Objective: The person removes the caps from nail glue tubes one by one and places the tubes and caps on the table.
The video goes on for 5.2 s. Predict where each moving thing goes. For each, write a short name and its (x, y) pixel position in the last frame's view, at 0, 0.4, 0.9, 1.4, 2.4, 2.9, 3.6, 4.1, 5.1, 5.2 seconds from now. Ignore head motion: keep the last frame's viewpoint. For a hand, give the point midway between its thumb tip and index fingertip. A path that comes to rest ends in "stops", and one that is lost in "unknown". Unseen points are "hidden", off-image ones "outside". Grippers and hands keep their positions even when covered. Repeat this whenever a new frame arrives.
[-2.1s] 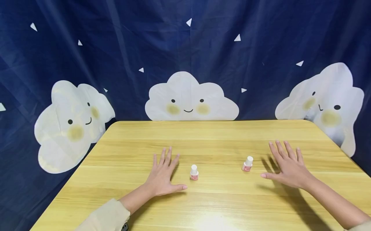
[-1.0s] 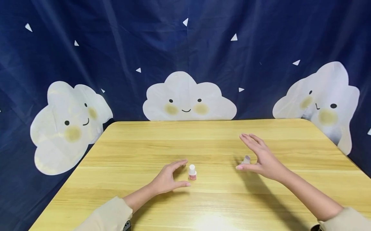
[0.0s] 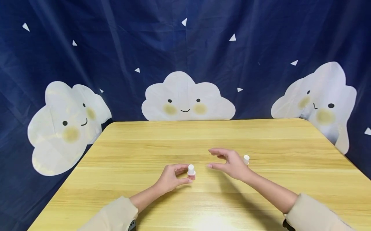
right hand: (208, 159) (199, 163) (191, 168) (188, 170) stops

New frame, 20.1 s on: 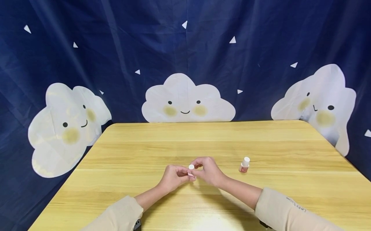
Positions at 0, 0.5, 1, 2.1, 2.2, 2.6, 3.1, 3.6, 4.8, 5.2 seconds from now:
white nail glue cap: (191, 167) (191, 168) (191, 167) (191, 166) (191, 166) (191, 165) (190, 163) (191, 163) (198, 166) (200, 167)
right hand: (187, 171) (187, 172) (188, 172) (188, 171) (188, 170) (188, 169) (187, 168) (188, 166) (193, 168) (199, 172)

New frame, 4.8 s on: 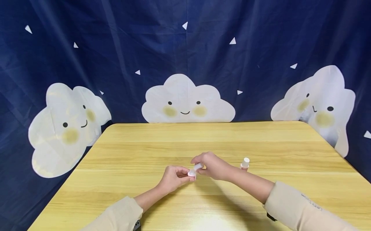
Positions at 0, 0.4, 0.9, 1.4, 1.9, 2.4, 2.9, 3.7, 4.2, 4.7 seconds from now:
white nail glue cap: (198, 166) (200, 168) (201, 169) (202, 170) (204, 171) (204, 172) (204, 174) stops
right hand: (193, 169) (199, 173) (202, 173) (202, 174) (202, 175) stops

